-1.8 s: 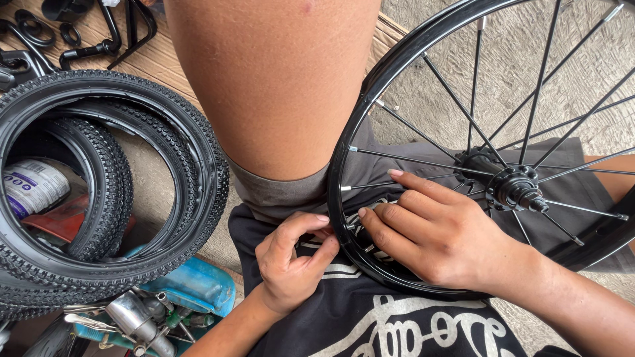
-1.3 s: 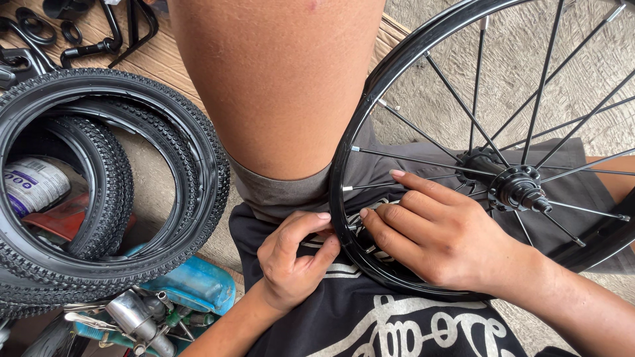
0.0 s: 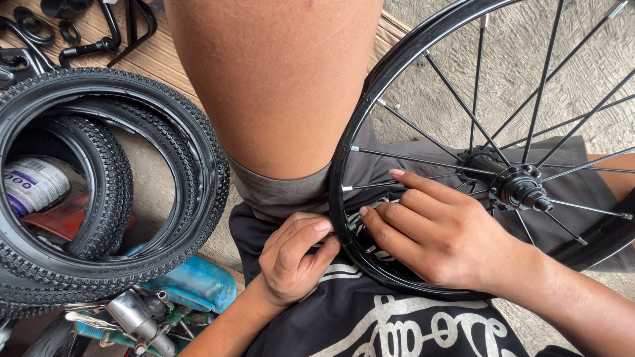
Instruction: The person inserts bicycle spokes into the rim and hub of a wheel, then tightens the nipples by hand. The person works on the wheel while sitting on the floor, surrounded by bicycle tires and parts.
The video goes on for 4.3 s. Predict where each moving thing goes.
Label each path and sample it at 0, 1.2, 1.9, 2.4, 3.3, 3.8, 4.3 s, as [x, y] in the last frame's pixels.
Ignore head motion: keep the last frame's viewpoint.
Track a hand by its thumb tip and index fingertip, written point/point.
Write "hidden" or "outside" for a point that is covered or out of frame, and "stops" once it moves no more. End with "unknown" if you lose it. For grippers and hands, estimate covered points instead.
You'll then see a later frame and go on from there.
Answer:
small silver spoke nipple: hidden [350, 227] [351, 227] [349, 225] [348, 225] [348, 225] [337, 227]
left hand: [337, 230]/[318, 223] [339, 231]/[316, 214] [340, 231]/[315, 210] [337, 228]/[316, 209] [337, 229]/[315, 208] [338, 231]/[314, 208] [338, 229]/[319, 209]

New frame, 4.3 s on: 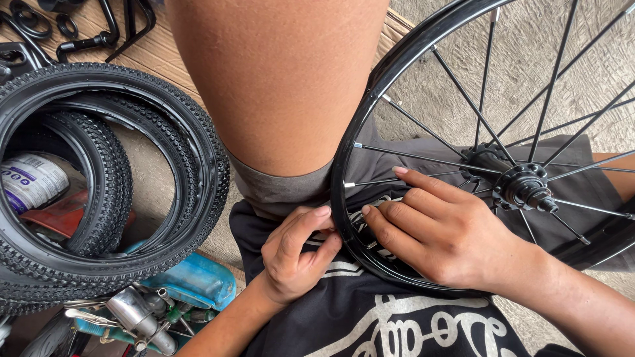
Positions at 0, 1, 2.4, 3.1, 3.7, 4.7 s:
small silver spoke nipple: [340, 227] [317, 230] [324, 226] hidden hidden hidden
left hand: [341, 228]/[322, 209] [328, 237]/[326, 211] [325, 230]/[321, 208] [333, 229]/[332, 216] [334, 218]/[324, 200] [332, 228]/[330, 221]

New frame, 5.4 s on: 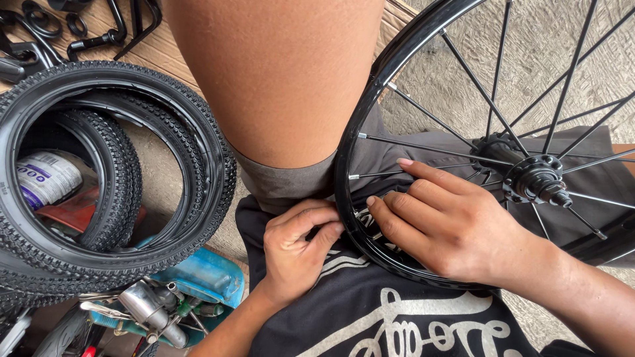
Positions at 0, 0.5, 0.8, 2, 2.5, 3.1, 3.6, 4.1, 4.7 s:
small silver spoke nipple: [359, 212] [360, 212] [359, 213] [361, 212] [361, 212] [338, 221] hidden hidden hidden
left hand: [341, 221]/[341, 214] [342, 221]/[341, 210] [340, 219]/[340, 208] [339, 218]/[338, 206] [343, 220]/[342, 207] [342, 222]/[339, 203] [355, 237]/[358, 200] [356, 225]/[357, 214] [359, 226]/[361, 212]
right hand: [397, 233]/[374, 203] [397, 231]/[373, 199] [396, 230]/[372, 200] [396, 230]/[374, 203] [397, 230]/[375, 200] [398, 230]/[374, 200] [397, 229]/[377, 203] [398, 224]/[383, 198] [405, 224]/[396, 210]

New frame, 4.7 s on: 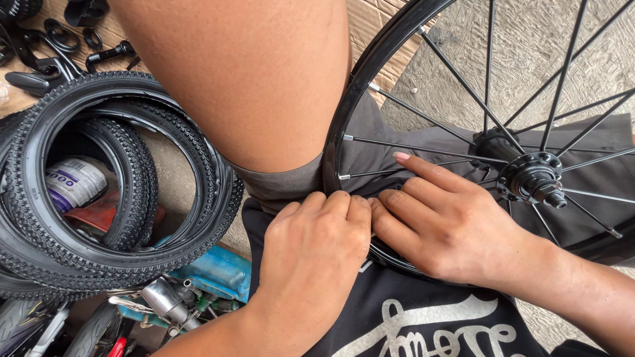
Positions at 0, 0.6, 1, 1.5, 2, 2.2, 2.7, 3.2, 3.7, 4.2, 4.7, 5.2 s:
black spoked bicycle wheel: [518, 167] [517, 167] [516, 167] [513, 165] [511, 165] [511, 165] [509, 165] [508, 165] [509, 164] [509, 164] [511, 162] [531, 156]
left hand: [351, 230]/[353, 216] [354, 231]/[353, 222] [352, 227]/[353, 219] [349, 229]/[351, 218] [345, 231]/[347, 214] [346, 230]/[347, 216] [341, 229]/[346, 210] [347, 224]/[349, 209] [347, 226]/[349, 211] [325, 229]/[336, 199] [336, 220]/[331, 196] outside
right hand: [396, 227]/[385, 213] [395, 226]/[382, 208] [396, 229]/[384, 211] [395, 228]/[383, 208] [390, 229]/[376, 205] [391, 227]/[377, 205] [386, 224]/[374, 204] [385, 222]/[374, 202] [386, 222]/[376, 204] [388, 222]/[374, 200] [397, 225]/[376, 200] [402, 233]/[385, 209]

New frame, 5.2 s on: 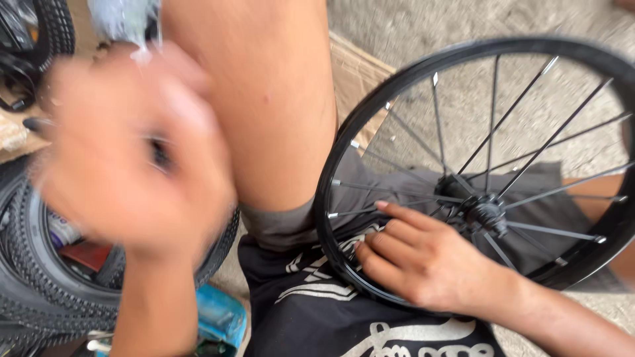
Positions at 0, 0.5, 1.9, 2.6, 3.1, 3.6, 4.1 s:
black spoked bicycle wheel: [476, 203] [461, 195] [432, 185] [456, 185] [445, 197] [429, 199] [425, 197]
left hand: [189, 95]/[195, 96] [293, 41]/[288, 19] unknown
right hand: [381, 269]/[366, 248] [369, 254]/[358, 226] [348, 252]/[340, 223] [363, 255]/[346, 231] [357, 256]/[333, 234] [346, 253]/[326, 233] [344, 254]/[323, 232]

